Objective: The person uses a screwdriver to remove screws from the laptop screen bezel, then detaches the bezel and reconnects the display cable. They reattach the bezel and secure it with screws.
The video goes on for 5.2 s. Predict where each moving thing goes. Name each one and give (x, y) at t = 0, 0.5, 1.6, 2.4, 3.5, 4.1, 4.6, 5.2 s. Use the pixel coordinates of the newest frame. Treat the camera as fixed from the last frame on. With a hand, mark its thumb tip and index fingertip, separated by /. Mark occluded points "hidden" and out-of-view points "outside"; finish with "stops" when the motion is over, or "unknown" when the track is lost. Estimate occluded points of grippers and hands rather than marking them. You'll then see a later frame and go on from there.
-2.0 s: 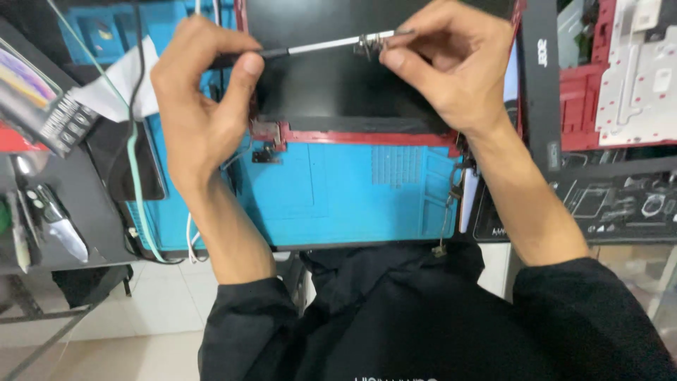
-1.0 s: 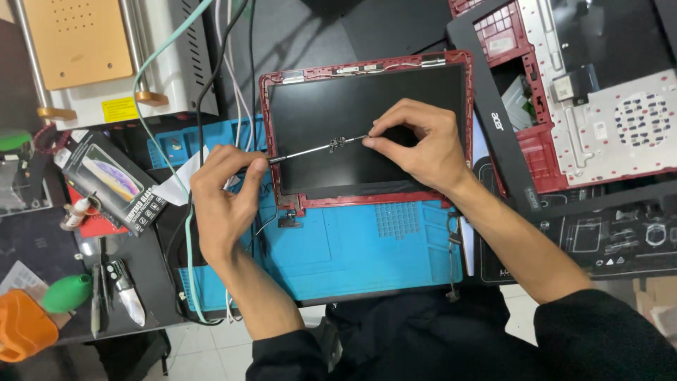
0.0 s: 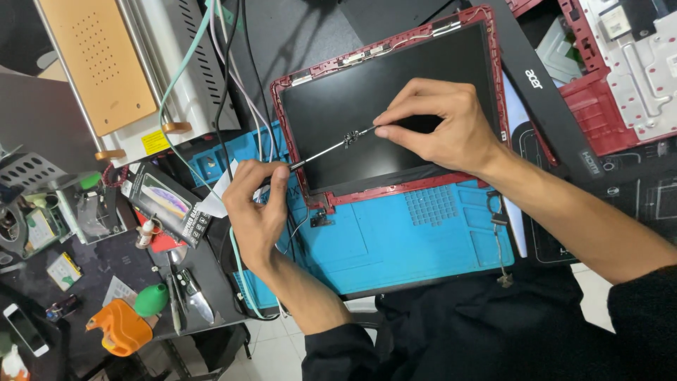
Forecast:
black-handled screwdriver: (309, 160) (313, 161) (311, 161) (307, 162) (295, 180) (250, 242) (261, 235) (267, 245)
left hand: (285, 167)/(281, 169) (289, 167)/(284, 166) (287, 169)/(282, 168) (278, 170)/(277, 169) (270, 196)/(263, 189) (229, 277)/(230, 266) (244, 272)/(245, 246) (242, 292)/(244, 274)
right hand: (382, 131)/(380, 120) (378, 144)/(374, 129) (379, 138)/(376, 128) (388, 129)/(387, 120) (377, 134)/(376, 124) (338, 217)/(309, 203) (337, 213)/(313, 207) (327, 211)/(318, 198)

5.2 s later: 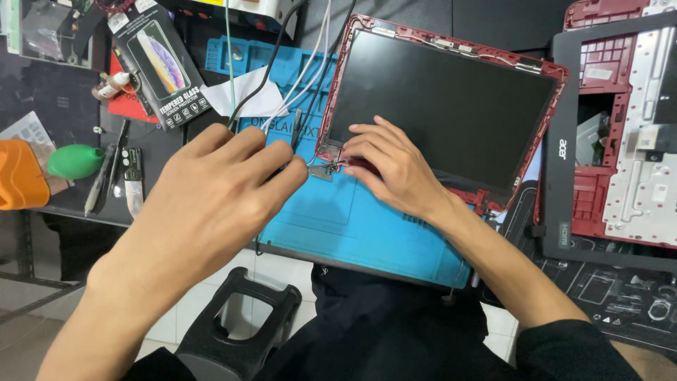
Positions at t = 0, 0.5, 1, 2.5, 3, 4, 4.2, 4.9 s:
black-handled screwdriver: (311, 166) (300, 170) (282, 170) (294, 160) (308, 159) (316, 159) (303, 156) (262, 149)
left hand: (259, 195)/(276, 178) (258, 197)/(275, 178) (269, 185)/(257, 167) (272, 183)/(254, 166) (264, 179)/(265, 165) (267, 176)/(276, 158) (259, 184)/(268, 171) (282, 176)/(281, 168)
right hand: (347, 174)/(348, 157) (352, 167)/(350, 161) (355, 172)/(354, 164) (341, 185)/(327, 152) stops

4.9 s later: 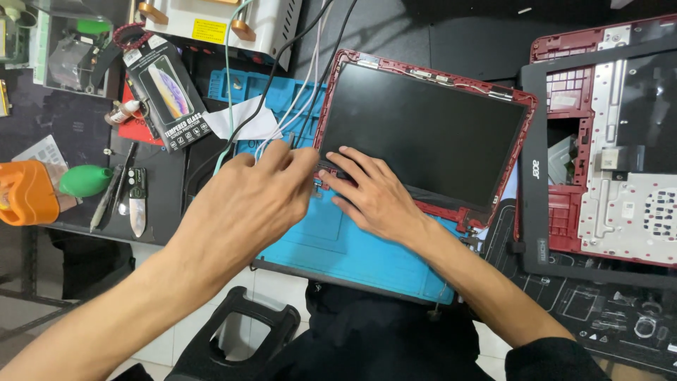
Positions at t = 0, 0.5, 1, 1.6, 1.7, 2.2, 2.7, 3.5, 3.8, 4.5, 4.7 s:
black-handled screwdriver: (258, 170) (233, 166) (272, 186) (291, 186) stops
black Acer screen bezel: (535, 169) (535, 169) (535, 169) (535, 169) (535, 169) (531, 188) (552, 197) (503, 216) (412, 232) (398, 205) (397, 203)
left hand: (277, 195)/(276, 187) (215, 177)/(208, 176) (272, 192)/(263, 198) (416, 189)/(420, 143) (420, 189)/(427, 142) (419, 187)/(427, 143) (420, 187)/(426, 144) (452, 141)/(450, 97) (367, 140)/(361, 117) (338, 124)/(330, 115) (338, 127)/(329, 119)
right hand: (336, 202)/(323, 175) (336, 203)/(322, 177) (371, 203)/(359, 178) (489, 211)/(513, 171) (520, 205)/(547, 173) outside outside outside (552, 152)/(573, 125) (477, 110)/(483, 91) (479, 107)/(481, 90)

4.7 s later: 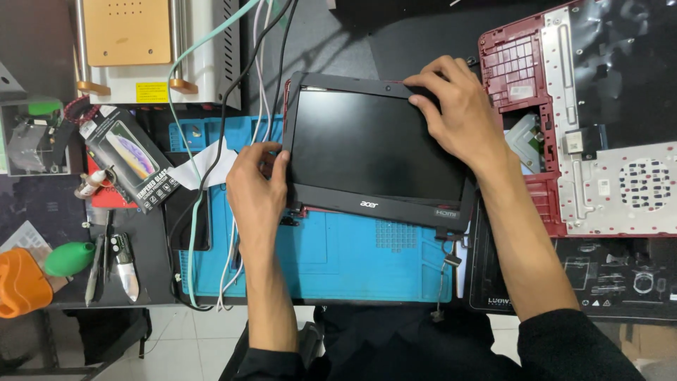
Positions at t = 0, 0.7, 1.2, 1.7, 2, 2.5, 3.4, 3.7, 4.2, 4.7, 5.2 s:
laptop screen in red lid: (378, 150) (378, 150) (378, 150) (378, 150) (378, 150) (378, 150) (367, 153) (370, 153) (369, 169) (363, 177) (364, 181)
black Acer screen bezel: (369, 204) (364, 202) (364, 204) (368, 201) (370, 203) (370, 203) (372, 209) (377, 208) (358, 213) (345, 219) (349, 219)
left hand: (286, 152)/(276, 146) (268, 158)/(264, 155) (288, 179)/(272, 161) (283, 176)/(270, 160) (289, 177)/(279, 162) (289, 176)/(277, 167) (279, 174)/(272, 167) (274, 184)/(269, 180) (212, 156)/(216, 140) (219, 168)/(215, 157) (277, 185)/(274, 170)
right hand: (414, 100)/(410, 83) (440, 109)/(445, 80) (444, 102)/(445, 84) (451, 91)/(452, 76) (448, 101)/(446, 83) (446, 101)/(444, 82) (468, 104)/(458, 78) (491, 94)/(504, 63) (507, 123)/(503, 113) (506, 142)/(503, 131) (505, 155)/(500, 147)

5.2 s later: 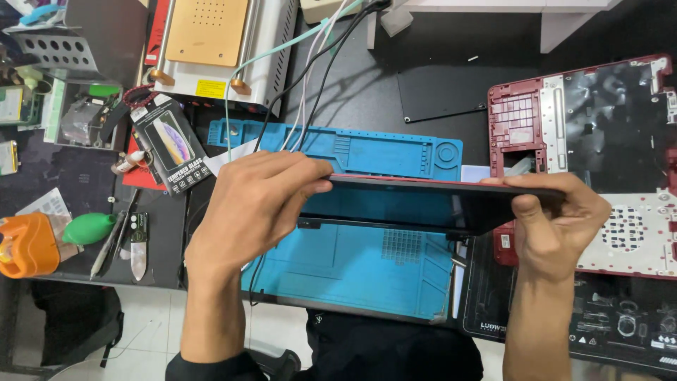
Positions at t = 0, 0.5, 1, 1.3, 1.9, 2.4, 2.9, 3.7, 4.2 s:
laptop screen in red lid: (389, 201) (393, 204) (401, 204) (406, 204) (388, 207) (383, 206) (379, 208) (342, 208) (347, 209)
black Acer screen bezel: (381, 224) (387, 223) (395, 224) (400, 223) (387, 226) (382, 226) (376, 225) (351, 227) (351, 228)
left hand: (322, 187)/(323, 173) (342, 192)/(343, 183) (377, 191)/(375, 182) (375, 196)/(370, 183) (374, 199)/(367, 192) (373, 202)/(359, 189) (365, 202)/(345, 200) (318, 206)/(306, 190) (271, 189)/(269, 180)
right hand: (520, 193)/(515, 187) (517, 204)/(513, 195) (522, 204)/(520, 190) (453, 191)/(468, 167) (401, 197)/(413, 187) (402, 198)/(416, 183) (391, 204)/(403, 190) (356, 204)/(365, 197) (353, 202)/(361, 194)

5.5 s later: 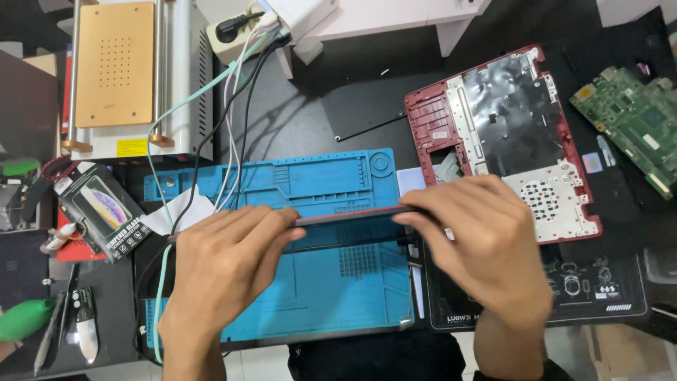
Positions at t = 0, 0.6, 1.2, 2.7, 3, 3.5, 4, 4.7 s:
laptop screen in red lid: (328, 228) (362, 216) (385, 219) (349, 201) (345, 215) (320, 225) stops
black Acer screen bezel: (333, 244) (356, 232) (379, 235) (336, 258) (332, 269) (281, 286) (312, 270) (311, 254)
left hand: (300, 231)/(289, 219) (352, 216)/(338, 210) (399, 206)/(377, 208) (436, 131)/(436, 120) (425, 149)/(418, 142) (399, 247)/(402, 201) (388, 286)/(401, 253) (389, 274)/(394, 248)
right hand: (396, 218)/(407, 204) (447, 202)/(438, 196) (435, 206)/(426, 194) (417, 249)/(408, 241) (415, 255)/(401, 255) (415, 262)/(400, 262) (429, 261)/(414, 267) (402, 292)/(416, 258)

